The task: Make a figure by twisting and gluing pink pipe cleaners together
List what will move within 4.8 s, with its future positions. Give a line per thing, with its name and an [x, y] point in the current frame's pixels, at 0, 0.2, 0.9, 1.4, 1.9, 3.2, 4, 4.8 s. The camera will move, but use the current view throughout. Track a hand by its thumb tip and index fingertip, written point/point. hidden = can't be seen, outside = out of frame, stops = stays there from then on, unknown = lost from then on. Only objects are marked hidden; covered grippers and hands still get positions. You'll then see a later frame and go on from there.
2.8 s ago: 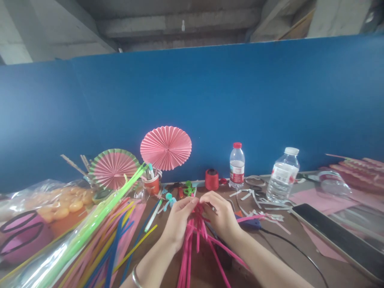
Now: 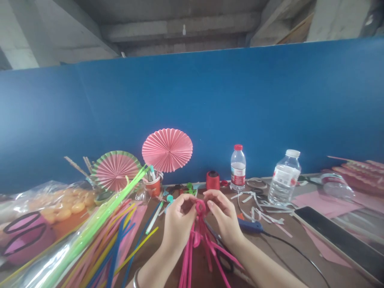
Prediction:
twisted pink pipe cleaner figure: [200, 211] [200, 208] [201, 212] [200, 206] [201, 206] [202, 210] [201, 209] [200, 203]
right hand: [207, 201]/[205, 199] [204, 208]/[203, 202] [208, 205]/[203, 208] [203, 206]/[202, 203] [205, 202]/[201, 201] [209, 206]/[203, 205] [203, 201]/[201, 201] [205, 200]/[205, 204]

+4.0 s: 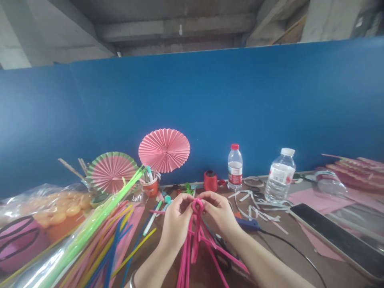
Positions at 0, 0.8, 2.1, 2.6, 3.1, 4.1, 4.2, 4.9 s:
left hand: [196, 203]/[197, 199] [196, 200]/[198, 202] [197, 201]/[199, 202] [196, 201]/[198, 204] [197, 202]/[199, 204] [200, 209]/[198, 213] [199, 210]/[197, 213] [199, 209]/[194, 214]
right hand: [200, 201]/[198, 201] [201, 200]/[202, 204] [200, 197]/[203, 205] [202, 197]/[205, 205] [201, 197]/[203, 204] [200, 205]/[207, 212] [200, 205]/[207, 212] [202, 199]/[200, 198]

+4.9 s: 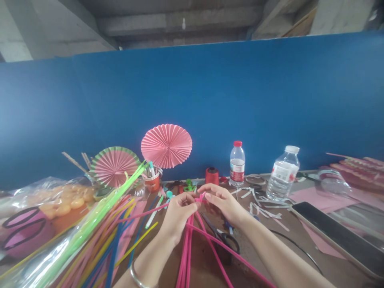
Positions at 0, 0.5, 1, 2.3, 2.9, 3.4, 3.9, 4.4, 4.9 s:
left hand: [201, 203]/[196, 209] [199, 200]/[202, 203] [204, 201]/[204, 204] [202, 202]/[204, 206] [202, 206]/[201, 209] [199, 198]/[199, 204] [199, 197]/[199, 192] [199, 199]/[200, 197] [200, 197]/[202, 207]
right hand: [204, 194]/[202, 193] [203, 199]/[208, 209] [205, 197]/[209, 205] [206, 201]/[208, 206] [204, 201]/[212, 211] [205, 200]/[207, 193] [205, 198]/[202, 201] [203, 195]/[203, 203] [202, 196]/[203, 208]

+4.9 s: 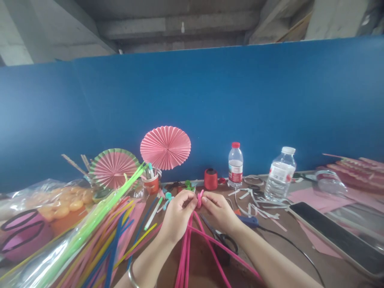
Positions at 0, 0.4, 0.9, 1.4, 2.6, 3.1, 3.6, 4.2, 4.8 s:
twisted pink pipe cleaner figure: [199, 200] [194, 201] [194, 207] [218, 196] [211, 202] [213, 202] [213, 204] [212, 204] [209, 208]
left hand: [198, 198]/[200, 208] [192, 191]/[194, 200] [195, 190]/[193, 194] [221, 188]/[221, 185] [219, 204]/[214, 188] [222, 203]/[217, 191] [223, 199]/[220, 191] [219, 201]/[215, 195] [211, 208]/[208, 192]
right hand: [200, 197]/[202, 209] [204, 191]/[201, 190] [196, 203]/[197, 199] [223, 185]/[219, 188] [218, 198]/[214, 194] [225, 198]/[219, 199] [220, 198]/[217, 202] [220, 201]/[220, 202] [228, 198]/[222, 197]

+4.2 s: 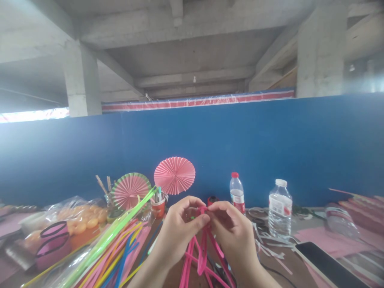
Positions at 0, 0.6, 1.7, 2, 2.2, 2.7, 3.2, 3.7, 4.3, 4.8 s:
twisted pink pipe cleaner figure: [203, 216] [200, 216] [206, 217] [203, 220] [200, 223] [195, 220] [196, 220] [197, 220] [202, 210] [203, 209]
left hand: [208, 214]/[206, 210] [199, 212]/[200, 205] [207, 214]/[206, 204] [199, 212]/[206, 213] [198, 213]/[205, 218] [202, 210]/[200, 212] [200, 212]/[198, 211] [201, 214]/[200, 213] [197, 200]/[198, 204] [201, 202]/[200, 210]
right hand: [209, 214]/[209, 215] [213, 212]/[210, 211] [212, 210]/[208, 211] [207, 215]/[204, 217] [204, 217]/[206, 218] [204, 213]/[206, 222] [206, 214]/[205, 223] [206, 216]/[204, 223] [209, 204]/[209, 213] [210, 205]/[212, 203]

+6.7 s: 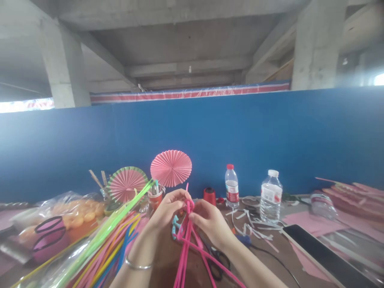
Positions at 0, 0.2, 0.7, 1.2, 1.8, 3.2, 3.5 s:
twisted pink pipe cleaner figure: [190, 210] [189, 215] [197, 241] [189, 239] [159, 229] hidden [198, 258]
left hand: [186, 207]/[189, 202] [188, 209]/[193, 205] [195, 247]/[199, 234] [191, 242]/[193, 235] [160, 228]/[159, 218] unknown
right hand: [190, 215]/[191, 212] [190, 227]/[190, 225] [198, 247]/[196, 247] [204, 259]/[199, 258] [199, 272]/[190, 266] [203, 265]/[193, 261] [204, 245]/[201, 249]

